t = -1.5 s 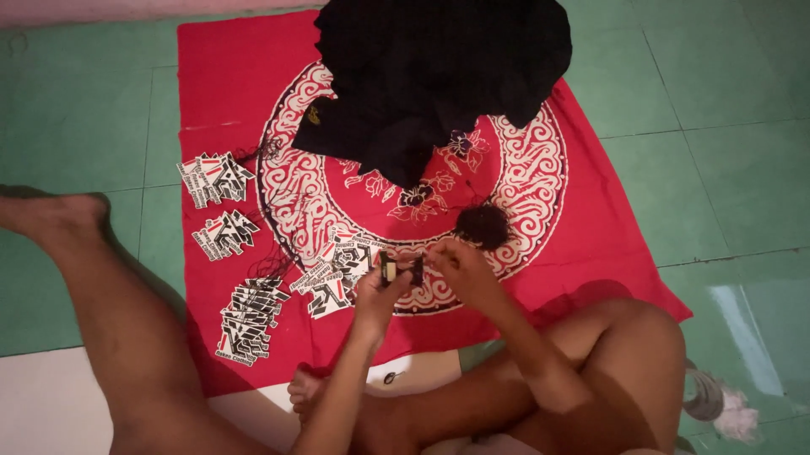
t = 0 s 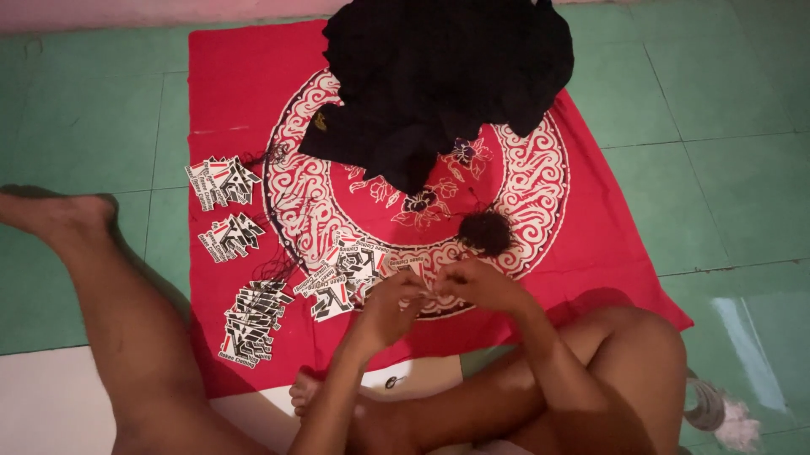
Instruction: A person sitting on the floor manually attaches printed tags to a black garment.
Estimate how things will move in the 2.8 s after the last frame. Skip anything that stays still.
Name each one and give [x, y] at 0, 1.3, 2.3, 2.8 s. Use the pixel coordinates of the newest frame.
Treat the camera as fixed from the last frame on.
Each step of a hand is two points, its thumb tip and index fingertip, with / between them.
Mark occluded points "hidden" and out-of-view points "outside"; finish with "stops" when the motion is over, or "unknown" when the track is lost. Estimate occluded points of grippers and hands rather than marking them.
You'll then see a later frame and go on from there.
left hand: [426, 301]/[432, 300] [395, 280]/[409, 274] [411, 296]/[424, 278] [417, 295]/[429, 281]
right hand: [438, 287]/[439, 294] [430, 261]/[431, 255] [432, 272]/[437, 269] [435, 277]/[437, 274]

